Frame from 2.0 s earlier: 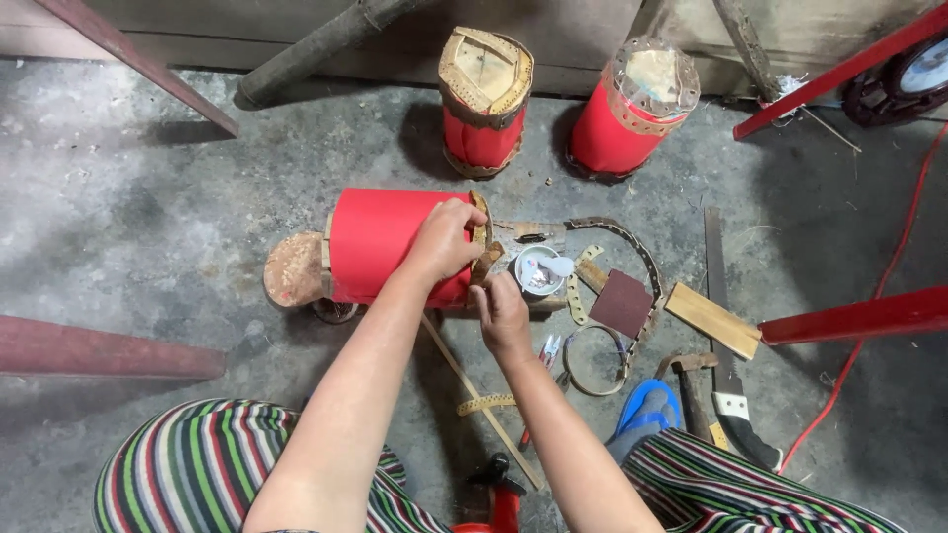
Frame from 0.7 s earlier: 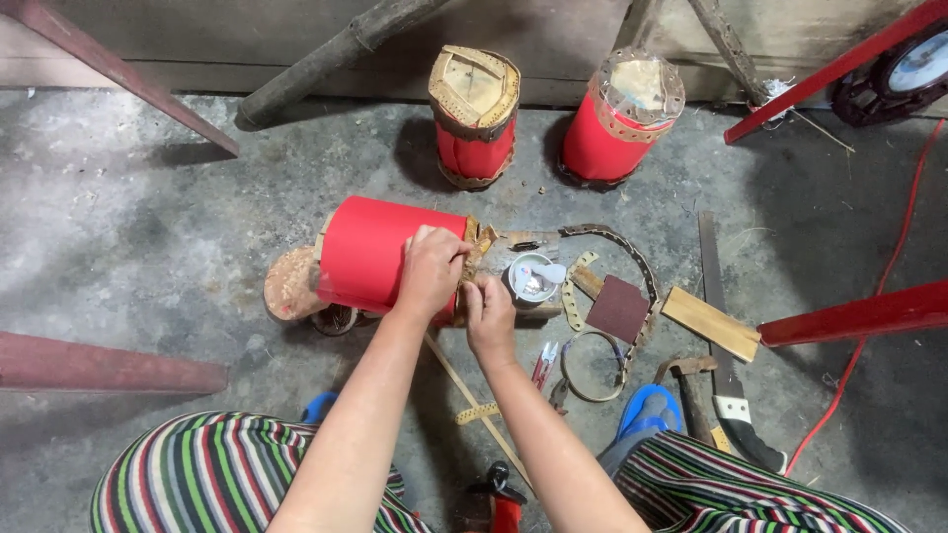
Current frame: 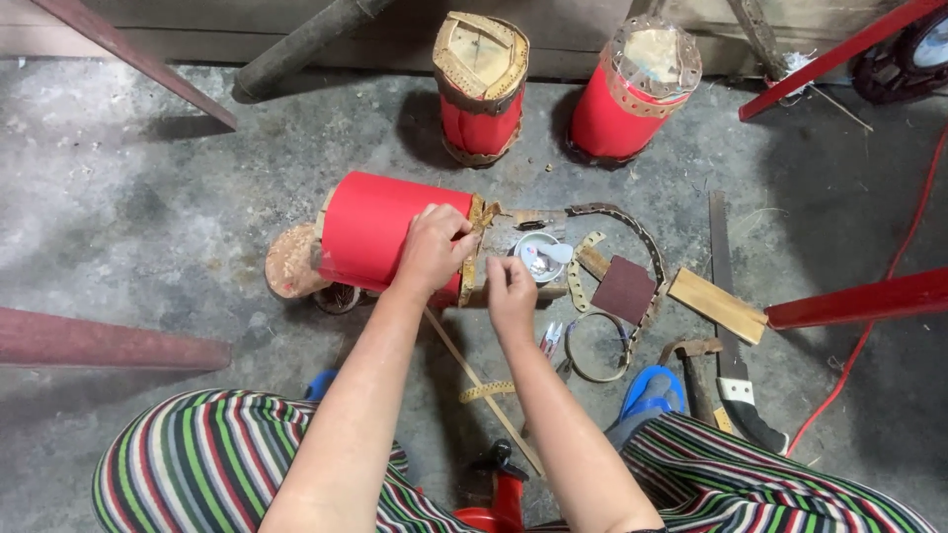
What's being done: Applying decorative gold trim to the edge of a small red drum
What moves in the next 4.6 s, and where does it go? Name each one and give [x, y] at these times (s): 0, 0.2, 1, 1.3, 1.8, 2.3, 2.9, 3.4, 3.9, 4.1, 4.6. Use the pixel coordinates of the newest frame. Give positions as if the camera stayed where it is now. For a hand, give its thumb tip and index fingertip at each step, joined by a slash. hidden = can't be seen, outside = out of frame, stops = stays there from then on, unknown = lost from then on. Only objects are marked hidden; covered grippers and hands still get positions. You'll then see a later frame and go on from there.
right hand: [488, 261]/[487, 273] [481, 288]/[479, 293] [448, 295]/[474, 299] [447, 290]/[473, 298] [446, 290]/[465, 302] [449, 288]/[479, 279] [448, 286]/[476, 265] [447, 285]/[474, 265] [452, 285]/[472, 268] [456, 284]/[473, 267] [469, 279]/[471, 268]

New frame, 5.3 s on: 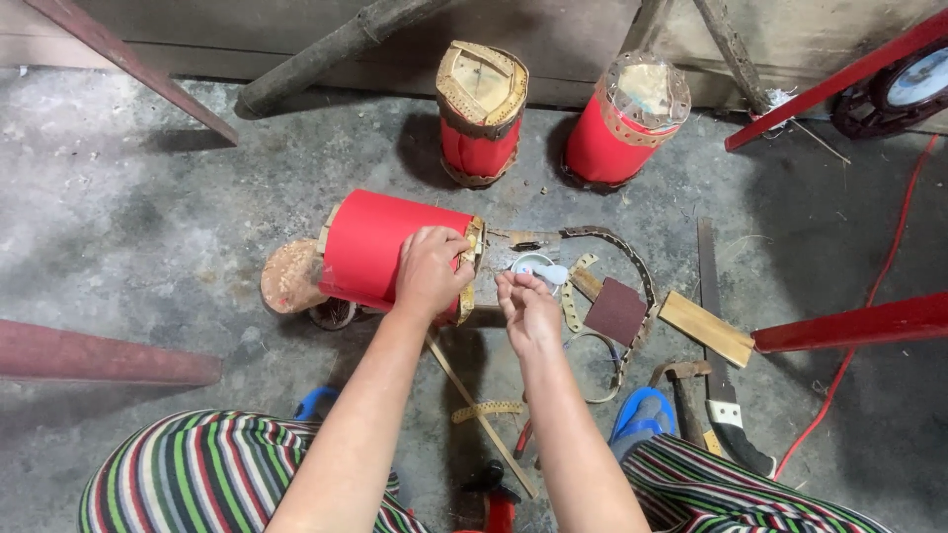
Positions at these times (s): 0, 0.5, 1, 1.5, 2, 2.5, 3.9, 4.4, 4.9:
left hand: [470, 266]/[469, 250] [468, 278]/[469, 255] [462, 293]/[464, 265] [462, 293]/[464, 266] [462, 292]/[464, 265] [473, 296]/[464, 268] [481, 288]/[463, 268] [485, 290]/[463, 267] [458, 279]/[464, 269]
right hand: [515, 292]/[520, 279] [498, 269]/[494, 260] [479, 269]/[480, 266] [489, 268]/[488, 276] [487, 265]/[485, 274] [478, 268]/[480, 270] [508, 294]/[510, 281] [555, 281]/[556, 272] [547, 275]/[555, 268]

